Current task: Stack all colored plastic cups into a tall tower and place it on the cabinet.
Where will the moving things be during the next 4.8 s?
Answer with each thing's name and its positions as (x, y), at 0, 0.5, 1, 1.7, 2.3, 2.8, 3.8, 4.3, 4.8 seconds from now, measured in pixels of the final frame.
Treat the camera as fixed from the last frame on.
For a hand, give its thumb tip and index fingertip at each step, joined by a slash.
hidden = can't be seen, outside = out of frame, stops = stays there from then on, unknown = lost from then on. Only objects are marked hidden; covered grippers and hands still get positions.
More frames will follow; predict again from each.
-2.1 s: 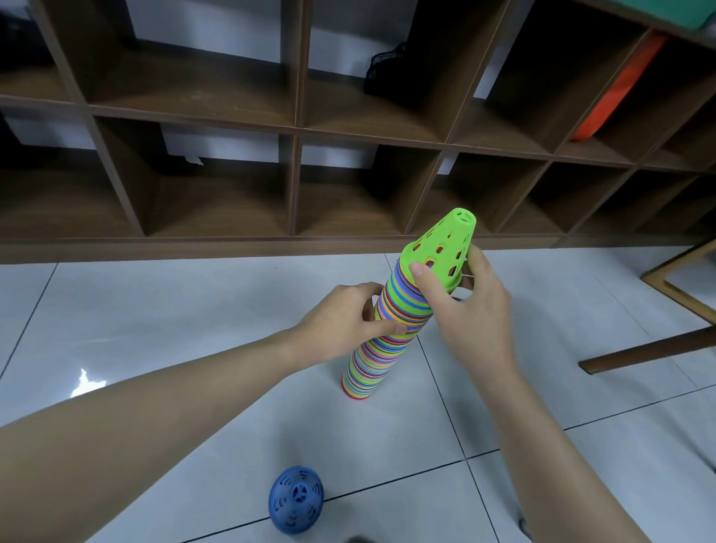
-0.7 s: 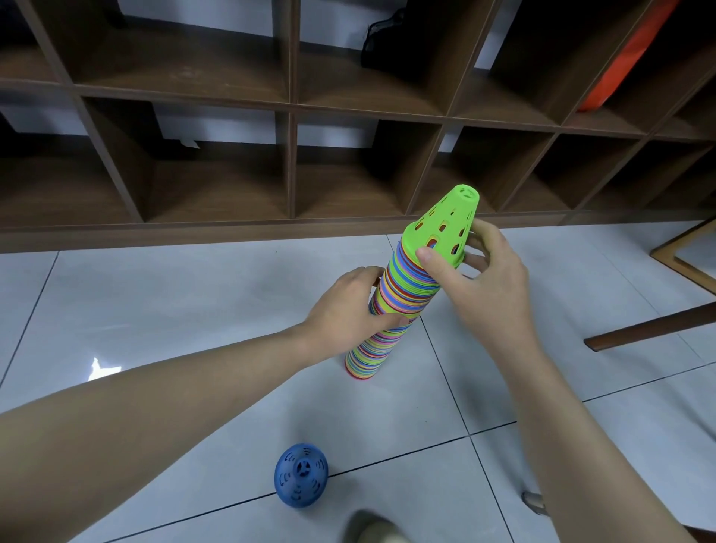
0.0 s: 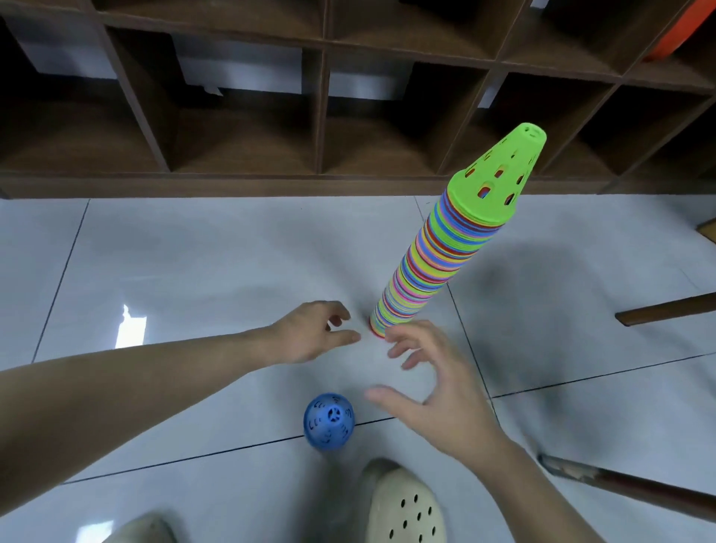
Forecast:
tall stack of colored cups with green top: (443, 244) (443, 244) (443, 244) (443, 244) (443, 244) (443, 244) (443, 244) (443, 244) (428, 272)
short stack of colored cups with blue top: (329, 421) (326, 422) (353, 406) (379, 368) (666, 114) outside (560, 104) (529, 119) (535, 101)
left hand: (358, 335)/(348, 320) (309, 397)/(305, 404) (318, 400)/(308, 417) (338, 392)/(337, 359) (488, 274)/(458, 178) (626, 156)/(590, 105) (506, 219)/(488, 180) (493, 223)/(473, 175) (472, 248)/(447, 185)
right hand: (367, 390)/(386, 337) (322, 445)/(323, 404) (363, 414)/(369, 389) (397, 370)/(405, 351) outside outside (584, 40)/(593, 30) (542, 64)/(564, 50) (524, 59)/(555, 46)

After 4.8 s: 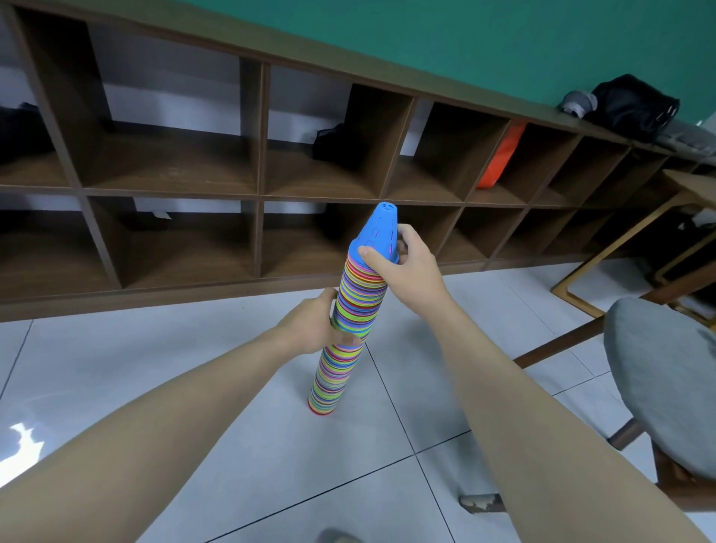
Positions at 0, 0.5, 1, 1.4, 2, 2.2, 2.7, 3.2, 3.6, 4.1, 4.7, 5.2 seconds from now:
tall stack of colored cups with green top: (339, 356) (339, 338) (345, 334) (346, 328) (358, 326) (362, 327) (366, 330) (364, 325) (365, 325) (369, 323) (370, 313) (348, 206)
short stack of colored cups with blue top: (368, 266) (372, 263) (391, 251) (404, 247) (430, 252) (438, 254) (451, 259) (444, 253) (445, 254) (447, 248) (460, 233) (517, 111)
left hand: (362, 337)/(346, 295) (342, 365)/(331, 332) (334, 399)/(325, 366) (332, 400)/(327, 375) (334, 405)/(322, 377) (335, 408)/(323, 378) (341, 407)/(320, 392) (342, 406)/(321, 382) (338, 413)/(329, 390) (344, 419)/(334, 393) (339, 409)/(331, 382) (276, 329)/(265, 301)
right hand: (361, 245)/(381, 231) (355, 259)/(373, 247) (377, 249)/(388, 237) (389, 245)/(399, 236) (413, 249)/(421, 242) (424, 250)/(431, 244) (437, 253)/(442, 249) (431, 247)/(438, 243) (435, 244)/(442, 242) (439, 240)/(444, 239) (456, 220)/(460, 222) (531, 84)/(518, 99)

